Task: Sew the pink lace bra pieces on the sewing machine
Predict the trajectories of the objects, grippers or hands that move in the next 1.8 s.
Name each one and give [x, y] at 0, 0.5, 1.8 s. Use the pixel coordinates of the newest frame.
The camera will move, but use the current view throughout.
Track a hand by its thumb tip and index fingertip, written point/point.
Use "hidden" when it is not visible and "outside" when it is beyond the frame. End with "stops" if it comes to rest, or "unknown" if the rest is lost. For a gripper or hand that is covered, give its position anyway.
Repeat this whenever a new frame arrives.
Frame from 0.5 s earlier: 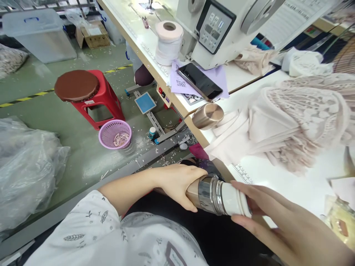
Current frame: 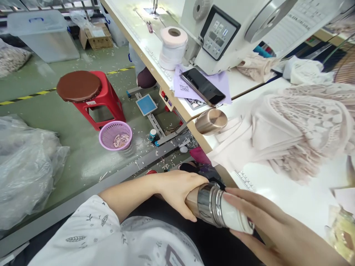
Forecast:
gold steel thermos bottle: [199, 202] [195, 190] [186, 208]
white thermos stopper: [235, 214] [220, 188] hidden
left hand: [196, 224]/[209, 191] [196, 216]/[200, 176] [192, 233]/[195, 193]
right hand: [234, 220]/[224, 194] [211, 182]/[211, 174] unknown

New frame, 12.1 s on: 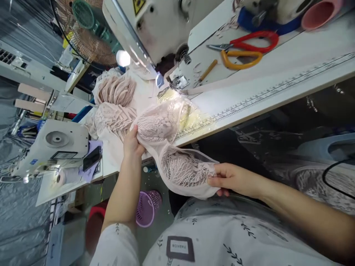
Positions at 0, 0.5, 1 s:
left hand: [137, 125]/[138, 122] [142, 135]/[146, 132] [163, 146]/[169, 144]
right hand: [204, 180]/[208, 186] [210, 168]/[218, 169] [173, 133]/[190, 133]

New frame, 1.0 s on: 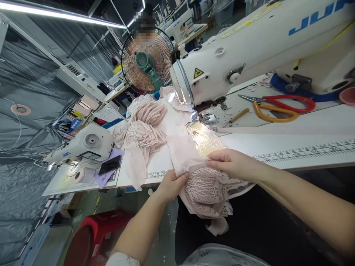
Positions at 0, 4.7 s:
pink lace bra piece: [200, 177] [195, 156]
left hand: [191, 173]/[194, 173] [212, 141]/[209, 133]
right hand: [203, 164]/[220, 168] [207, 161]/[196, 158]

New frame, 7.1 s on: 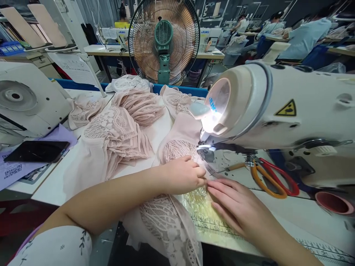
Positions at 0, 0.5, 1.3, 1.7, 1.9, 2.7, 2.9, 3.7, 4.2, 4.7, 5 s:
pink lace bra piece: [169, 194] [169, 185] [164, 172] [165, 175] [167, 173] [180, 181] [179, 179] [182, 174] [185, 167] [181, 156] [182, 154]
left hand: [197, 183]/[201, 184] [193, 168]/[194, 169] [186, 154]/[194, 153] [190, 164]/[191, 167] [191, 193]/[194, 193] [182, 166]/[191, 159] [180, 165]/[191, 160] [184, 153]/[187, 156] [184, 187]/[174, 149] [177, 157]/[173, 134] [176, 148]/[173, 138]
right hand: [215, 201]/[205, 190] [206, 183]/[201, 174] [212, 183]/[205, 177] [222, 188]/[210, 182] [233, 204]/[222, 190] [207, 186]/[198, 176] [208, 185]/[198, 175] [209, 176]/[202, 167] [213, 190]/[202, 178] [206, 176]/[197, 165] [205, 178]/[198, 163]

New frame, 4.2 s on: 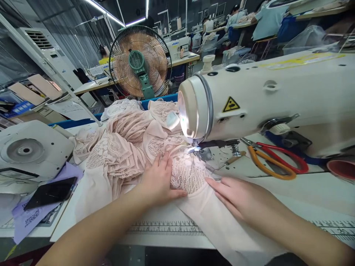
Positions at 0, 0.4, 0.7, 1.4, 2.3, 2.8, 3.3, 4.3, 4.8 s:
pink lace bra piece: [186, 174] [180, 163] [180, 161] [180, 154] [181, 154] [179, 152] [177, 146] [169, 133] [168, 124]
left hand: [189, 195]/[171, 159] [176, 166]/[167, 144] [172, 157]/[168, 148] [188, 187]/[180, 164] [180, 169]/[178, 151] [212, 227]/[213, 204] [197, 202]/[203, 189] [185, 168]/[192, 163] [181, 158]/[178, 145]
right hand: [217, 191]/[206, 181] [208, 178]/[199, 168] [208, 180]/[199, 166] unknown

